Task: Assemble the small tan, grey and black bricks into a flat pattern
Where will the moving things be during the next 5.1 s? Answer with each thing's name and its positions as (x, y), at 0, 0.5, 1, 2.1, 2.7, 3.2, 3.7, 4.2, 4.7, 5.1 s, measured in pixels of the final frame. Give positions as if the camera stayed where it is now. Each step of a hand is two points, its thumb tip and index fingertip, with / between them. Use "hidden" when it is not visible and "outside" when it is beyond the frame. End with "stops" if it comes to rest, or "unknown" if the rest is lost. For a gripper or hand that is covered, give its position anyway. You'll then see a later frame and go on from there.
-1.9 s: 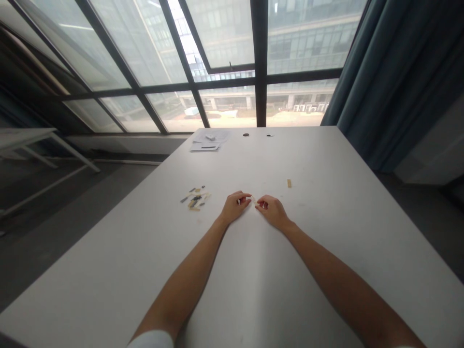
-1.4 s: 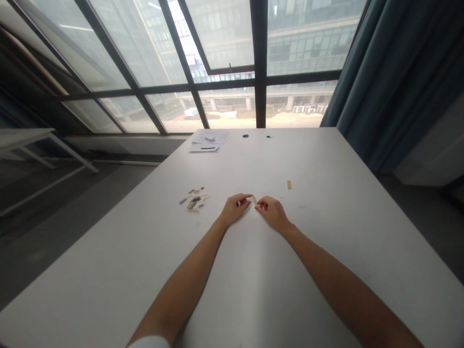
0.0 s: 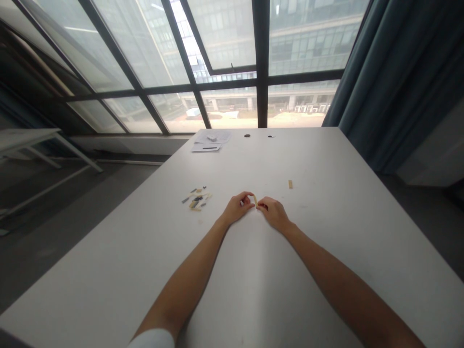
long thin tan brick: (256, 200) (255, 201) (255, 202) (256, 201) (256, 200) (255, 201) (262, 190) (298, 177) (294, 183) (295, 183)
left hand: (254, 205)/(254, 197) (254, 205)/(252, 198) (254, 205)/(254, 197) (254, 205)/(255, 197) (254, 205)/(255, 197) (254, 205)/(253, 197) (254, 205)/(249, 183) (253, 205)/(251, 186) stops
right hand: (258, 207)/(258, 209) (257, 208)/(258, 211) (257, 208)/(258, 210) (257, 208)/(258, 209) (257, 208)/(259, 210) (257, 207)/(259, 209) (265, 195)/(265, 197) (299, 182)/(299, 184) (295, 188)/(296, 189) (297, 188)/(295, 188)

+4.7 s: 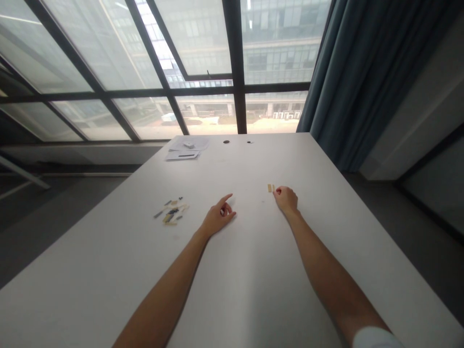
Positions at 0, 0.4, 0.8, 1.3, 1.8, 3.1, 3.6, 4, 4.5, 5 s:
right hand: (275, 192)/(276, 193) (277, 192)/(275, 192) (276, 192)/(274, 191) (275, 191)/(275, 191) (274, 191)/(274, 190) (275, 191)/(273, 190) (275, 191)/(274, 189) (267, 194)/(265, 193) (268, 195)/(266, 198) (269, 195)/(267, 199)

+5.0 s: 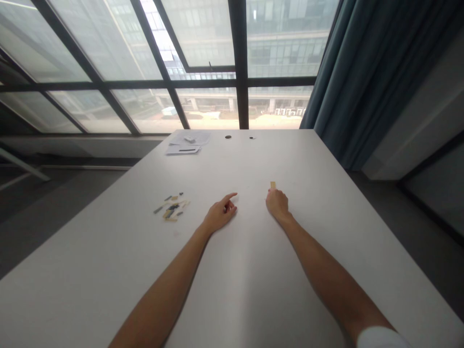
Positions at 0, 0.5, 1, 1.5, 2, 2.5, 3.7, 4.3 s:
left hand: (234, 209)/(237, 195) (235, 209)/(238, 200) (235, 208)/(239, 206) stops
right hand: (271, 193)/(269, 196) (256, 200)/(254, 201) stops

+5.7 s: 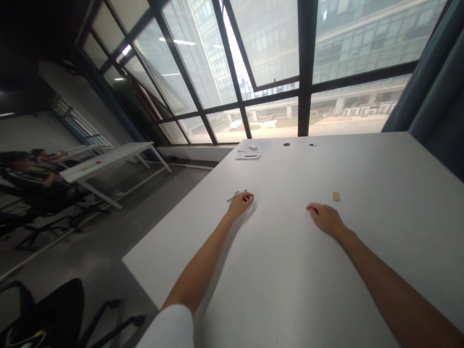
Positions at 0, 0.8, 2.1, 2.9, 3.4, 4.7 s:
long thin tan brick: hidden (240, 209) (302, 208) stops
left hand: (252, 199)/(254, 198) (236, 210)/(238, 211) (297, 210)/(298, 210) (299, 210)/(300, 210) (298, 205)/(298, 203) (297, 203)/(299, 200)

